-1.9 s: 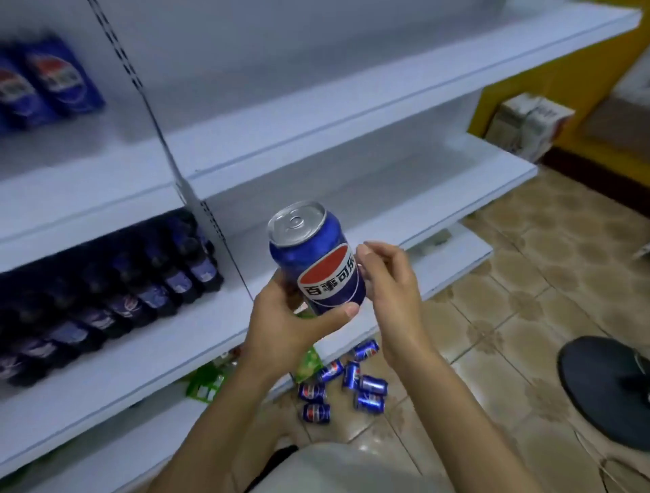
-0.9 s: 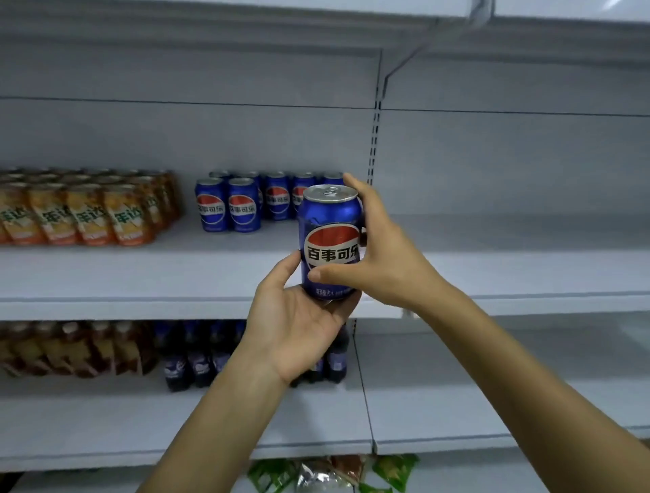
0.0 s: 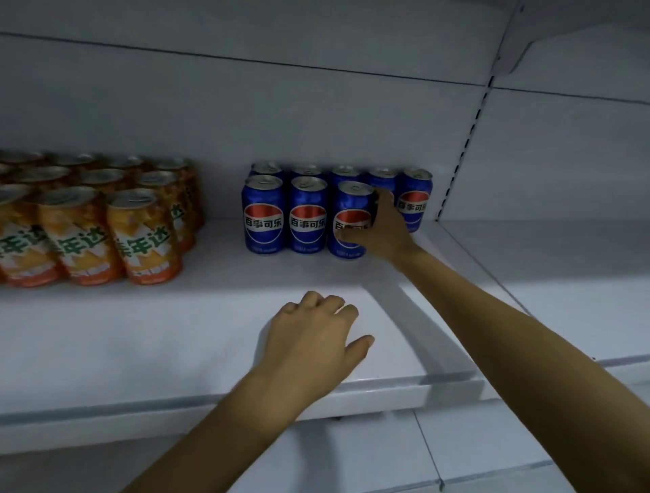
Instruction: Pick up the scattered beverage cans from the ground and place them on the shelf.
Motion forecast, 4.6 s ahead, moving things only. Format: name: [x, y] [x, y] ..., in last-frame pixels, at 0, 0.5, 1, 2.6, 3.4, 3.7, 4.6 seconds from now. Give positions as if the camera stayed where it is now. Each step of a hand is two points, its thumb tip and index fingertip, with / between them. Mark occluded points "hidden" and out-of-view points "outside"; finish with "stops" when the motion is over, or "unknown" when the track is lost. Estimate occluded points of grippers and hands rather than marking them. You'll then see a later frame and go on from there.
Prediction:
left hand: [373, 331]/[352, 321] [374, 326]/[361, 298] outside outside outside outside outside
right hand: [337, 233]/[367, 195] [334, 242]/[361, 207] [572, 289]/[586, 244] outside outside outside outside

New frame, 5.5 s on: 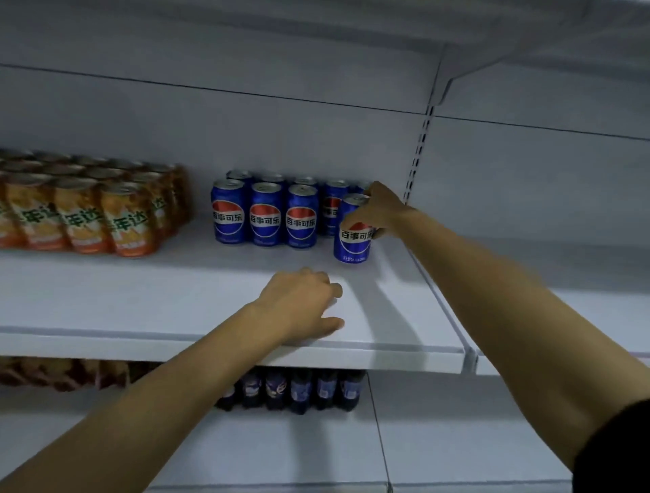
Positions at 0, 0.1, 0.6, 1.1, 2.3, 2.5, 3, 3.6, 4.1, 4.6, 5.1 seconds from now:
blue Pepsi can: [353, 229] [343, 225] [337, 219] stops
blue Pepsi can: outside outside outside outside outside outside outside outside outside outside [561, 460]
left hand: [345, 317]/[335, 292] [341, 315]/[324, 298] [337, 317]/[324, 298] [428, 318]/[422, 288] outside outside outside outside outside outside [525, 453]/[467, 351]
right hand: [339, 228]/[361, 199] [329, 222]/[351, 195] [325, 240]/[352, 216] [396, 261]/[423, 228] outside outside outside outside outside outside [513, 471]/[539, 363]

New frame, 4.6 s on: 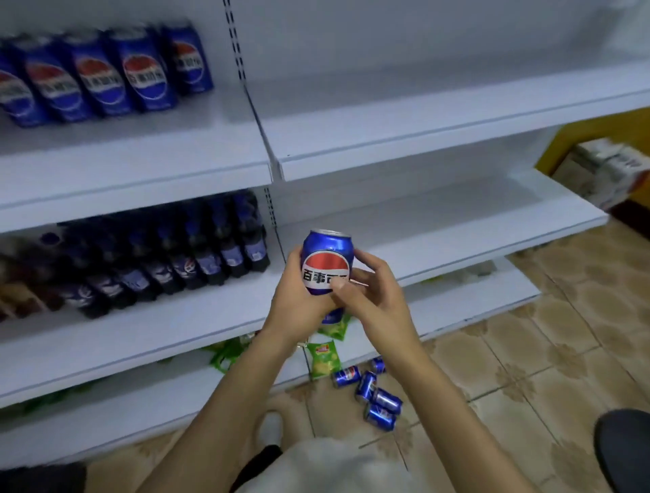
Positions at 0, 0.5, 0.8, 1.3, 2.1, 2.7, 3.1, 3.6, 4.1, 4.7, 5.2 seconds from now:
blue Pepsi can: [326, 272] [194, 158] [148, 85] [184, 70] stops
blue Pepsi can: [380, 416] [380, 416] [380, 416] [380, 416] [380, 416] [380, 416] [380, 416] [380, 416] [380, 413] [379, 424] [434, 381]
left hand: [351, 299]/[324, 251] [247, 195]/[186, 126] [192, 122]/[119, 47] [168, 161]/[158, 139] [175, 150]/[169, 128] [425, 229]/[422, 197] [416, 338]/[414, 319] [366, 393]/[361, 393] [375, 405]/[369, 410] [371, 407]/[369, 415] [416, 382]/[415, 360]
right hand: [334, 282]/[347, 250] [181, 186]/[230, 113] [103, 87]/[158, 39] [165, 68]/[189, 43] [175, 91]/[206, 55] [394, 146]/[410, 103] [454, 301]/[472, 275] [399, 412]/[412, 416] [387, 411]/[393, 424] [389, 424]/[386, 433] [450, 377]/[437, 376]

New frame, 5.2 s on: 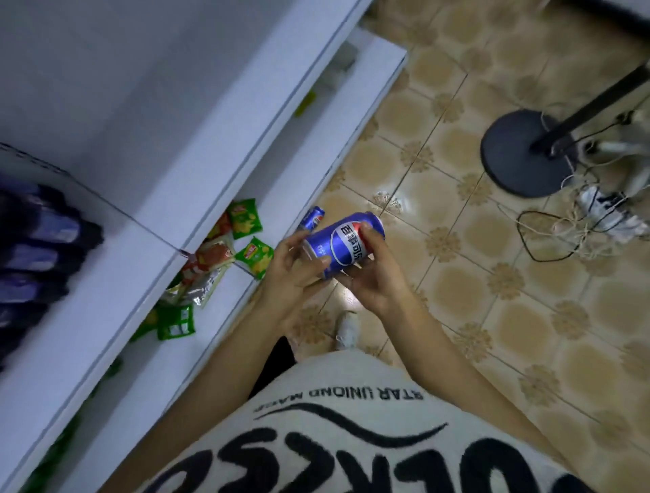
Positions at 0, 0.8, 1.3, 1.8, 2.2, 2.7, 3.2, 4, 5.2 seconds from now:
blue Pepsi can: [343, 244] [226, 174] hidden hidden hidden hidden hidden hidden hidden
left hand: [327, 260]/[314, 236] [193, 222]/[245, 194] unknown
right hand: [356, 227]/[345, 233] [214, 167]/[222, 108] unknown

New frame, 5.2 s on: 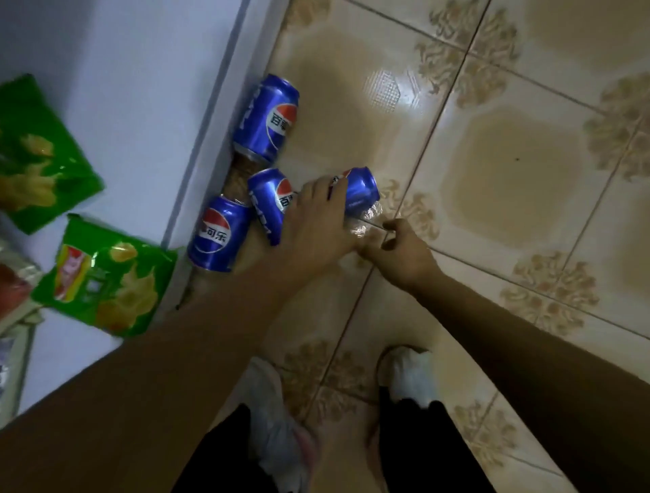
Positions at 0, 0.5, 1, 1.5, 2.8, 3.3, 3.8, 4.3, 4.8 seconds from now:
blue Pepsi can: [351, 191] [479, 245] hidden hidden hidden hidden hidden hidden hidden
left hand: [359, 230]/[342, 177] [465, 232]/[424, 233] unknown
right hand: [356, 244]/[380, 223] [508, 267]/[464, 294] unknown

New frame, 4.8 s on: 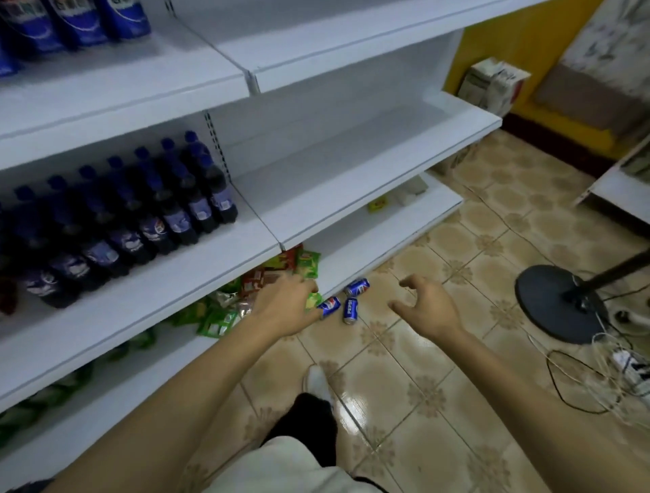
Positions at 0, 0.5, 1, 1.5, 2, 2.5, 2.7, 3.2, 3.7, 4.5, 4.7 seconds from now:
blue Pepsi can: [350, 310] [350, 310] [350, 310] [357, 310] [422, 270] [348, 305] [278, 354] [88, 240] outside [30, 19] [32, 19]
left hand: [325, 306]/[318, 284] [367, 285]/[360, 277] [372, 315]/[357, 314] [365, 311]/[355, 315] [425, 266]/[411, 271] [353, 314]/[333, 315] [281, 391]/[258, 363] outside/[91, 244] outside [31, 145]/[21, 114] [31, 143]/[19, 115]
right hand: [387, 300]/[399, 282] [410, 284]/[419, 283] [379, 310]/[384, 312] [383, 316]/[386, 323] [413, 254]/[409, 271] [356, 253]/[331, 281] [276, 289]/[257, 321] [65, 140]/[27, 155] outside [9, 48]/outside [24, 57]/[46, 3]

